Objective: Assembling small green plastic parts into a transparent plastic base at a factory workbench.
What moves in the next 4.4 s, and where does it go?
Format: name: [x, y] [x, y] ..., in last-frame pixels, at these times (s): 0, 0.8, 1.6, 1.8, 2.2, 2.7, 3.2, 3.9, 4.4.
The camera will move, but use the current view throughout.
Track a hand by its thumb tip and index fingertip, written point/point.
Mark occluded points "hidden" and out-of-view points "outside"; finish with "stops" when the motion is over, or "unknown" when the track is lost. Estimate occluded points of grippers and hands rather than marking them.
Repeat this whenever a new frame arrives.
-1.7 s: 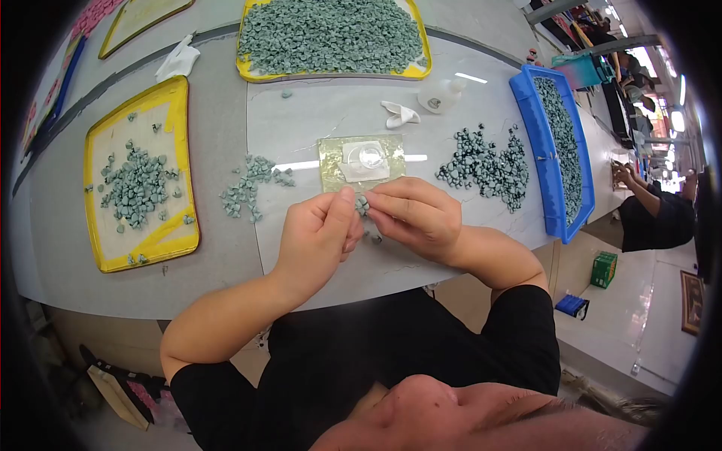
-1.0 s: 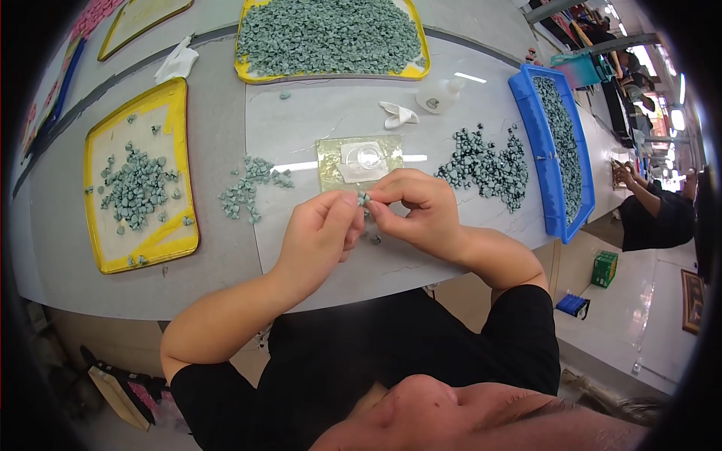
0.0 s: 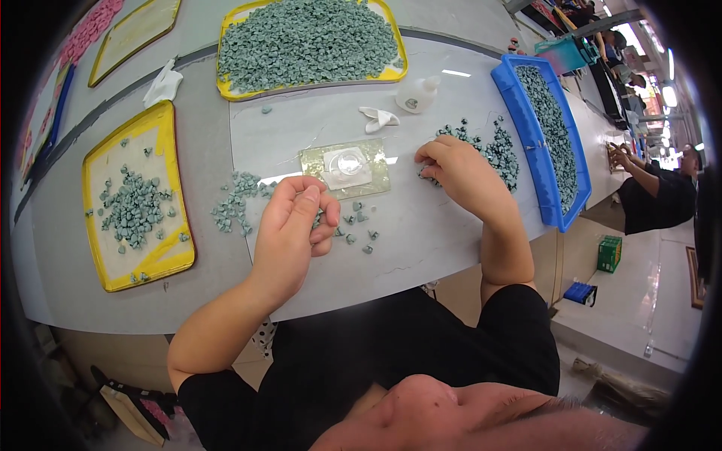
small green plastic part: hidden hidden [346, 166] [352, 166] [344, 185] [333, 204] [332, 215] [332, 210] hidden
left hand: [311, 190]/[327, 182] [341, 205]/[349, 203] [323, 204]/[326, 198] [322, 204]/[326, 198] [312, 191]/[321, 215] [317, 193]/[321, 226] [317, 205]/[323, 236] [324, 206]/[319, 226] [326, 208]/[323, 233]
right hand: [429, 169]/[426, 161] [364, 211]/[359, 199] [367, 182]/[355, 165] [363, 179]/[359, 168] [353, 188]/[356, 190] [349, 214]/[342, 208] [346, 231]/[342, 216] [342, 215]/[335, 207] [363, 217]/[355, 196]

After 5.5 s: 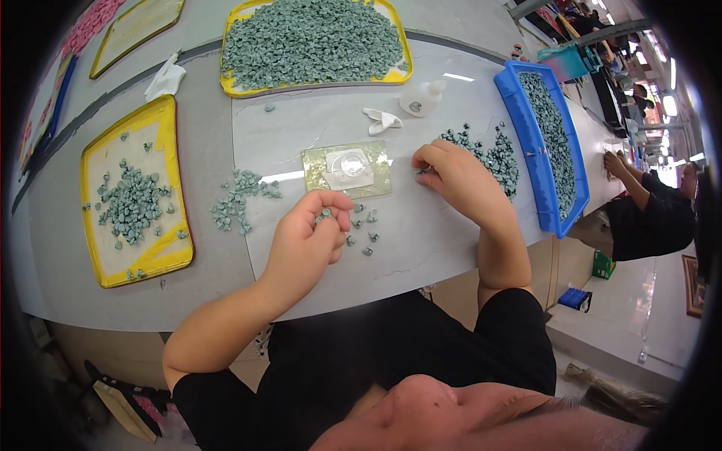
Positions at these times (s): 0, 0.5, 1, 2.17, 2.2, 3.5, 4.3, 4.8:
small green plastic part: [421, 171] [363, 205] [365, 186] [318, 213] [308, 216] [296, 247] [347, 199] [352, 194]
left hand: [340, 212]/[348, 212] [341, 203]/[357, 213] [346, 211]/[356, 204] [289, 250]/[302, 224] [284, 252]/[297, 224] [266, 249]/[283, 270] [324, 203]/[333, 227] [324, 199]/[334, 223]
right hand: [427, 176]/[422, 163] [374, 207]/[369, 193] [383, 205]/[374, 191] [332, 217]/[319, 211] [327, 220]/[314, 215] [308, 247]/[299, 246] [357, 203]/[357, 204] [356, 203]/[361, 198]

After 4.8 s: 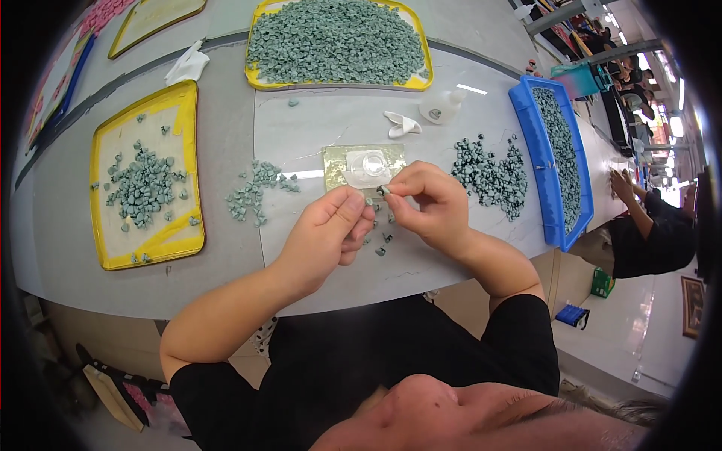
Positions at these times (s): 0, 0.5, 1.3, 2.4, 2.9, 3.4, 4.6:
small green plastic part: [384, 191] [375, 203] hidden hidden hidden hidden hidden
small green plastic part: hidden hidden hidden hidden [398, 168] [393, 163] [388, 197]
left hand: [358, 193]/[365, 217] [363, 198]/[370, 222] [382, 212]/[373, 226] [366, 205]/[377, 214] [362, 195]/[369, 196] [357, 187]/[366, 197] [364, 185]/[360, 218]
right hand: [387, 200]/[392, 195] [388, 213]/[386, 205] [432, 191]/[426, 181] [384, 214]/[382, 201] [410, 182]/[408, 170] [406, 182]/[404, 165] [396, 201]/[400, 196]

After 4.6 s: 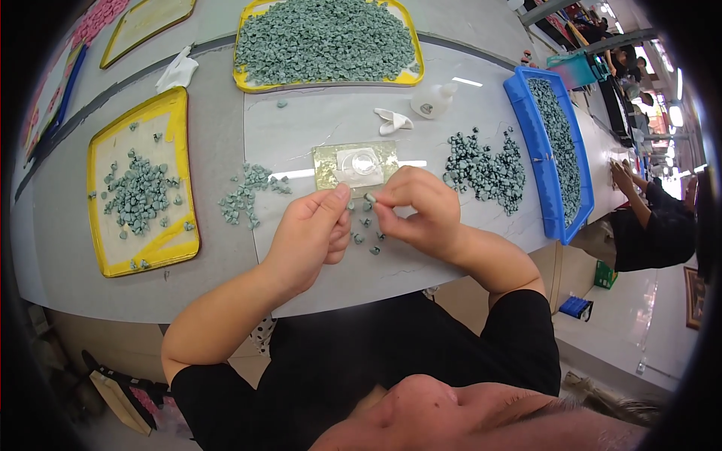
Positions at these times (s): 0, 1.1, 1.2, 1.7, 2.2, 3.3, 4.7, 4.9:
small green plastic part: [370, 197] [355, 209] [358, 207] hidden hidden hidden hidden hidden
small green plastic part: hidden hidden hidden hidden hidden [377, 164] [350, 208] [349, 210]
left hand: [344, 187]/[342, 220] [345, 198]/[344, 223] [349, 199]/[344, 225] [364, 208]/[379, 213] [353, 196]/[370, 188] [340, 191]/[347, 193] [336, 196]/[341, 231] [338, 199]/[342, 230]
right hand: [379, 201]/[382, 196] [366, 214]/[362, 207] [373, 213]/[370, 205] [459, 177]/[458, 171] [435, 187]/[427, 177] [400, 185]/[389, 165] [363, 220]/[360, 208] [361, 219]/[358, 213]

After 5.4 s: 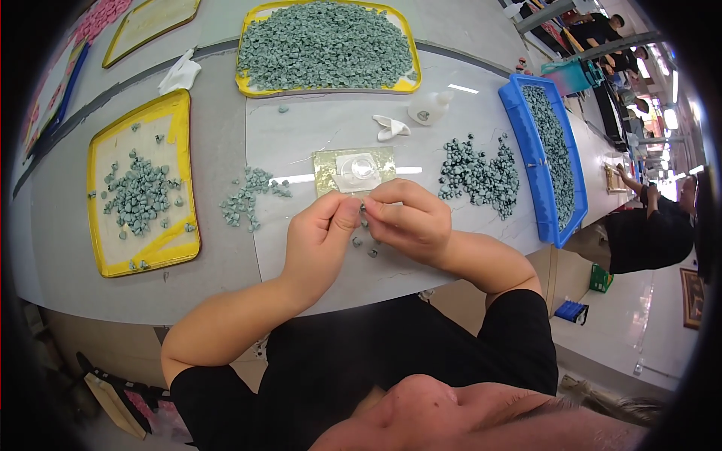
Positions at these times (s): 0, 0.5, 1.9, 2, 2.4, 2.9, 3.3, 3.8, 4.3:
small green plastic part: [362, 207] [454, 145] hidden hidden hidden hidden hidden hidden hidden
left hand: [352, 202]/[359, 217] [356, 210]/[357, 232] [356, 208]/[361, 222] [355, 210]/[360, 223] [360, 216]/[360, 220] [361, 217]/[363, 224] [359, 219]/[362, 222] [327, 180]/[339, 180] [331, 182]/[348, 185]
right hand: [371, 211]/[370, 202] [452, 151]/[448, 142] [376, 225]/[371, 211] [376, 225]/[370, 212] [378, 214]/[370, 201] [381, 219]/[375, 207] [449, 150]/[443, 139] [429, 164]/[425, 151] [403, 187]/[398, 176]

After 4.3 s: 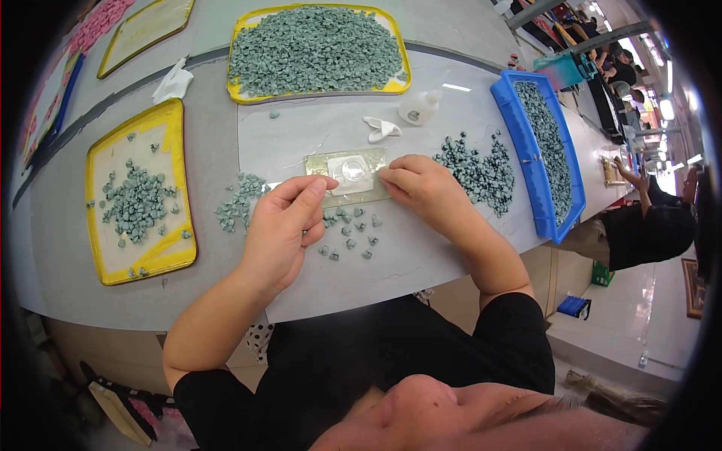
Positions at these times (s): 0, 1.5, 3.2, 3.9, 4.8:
small green plastic part: hidden [361, 180] [354, 210] hidden hidden
left hand: [315, 184]/[334, 186] [333, 197]/[341, 203] [347, 219]/[343, 225] [327, 196]/[337, 191] [328, 199]/[344, 195]
right hand: [390, 187]/[385, 175] [370, 183]/[370, 185] [362, 217]/[364, 211] [435, 157]/[431, 148] [381, 191]/[376, 179]

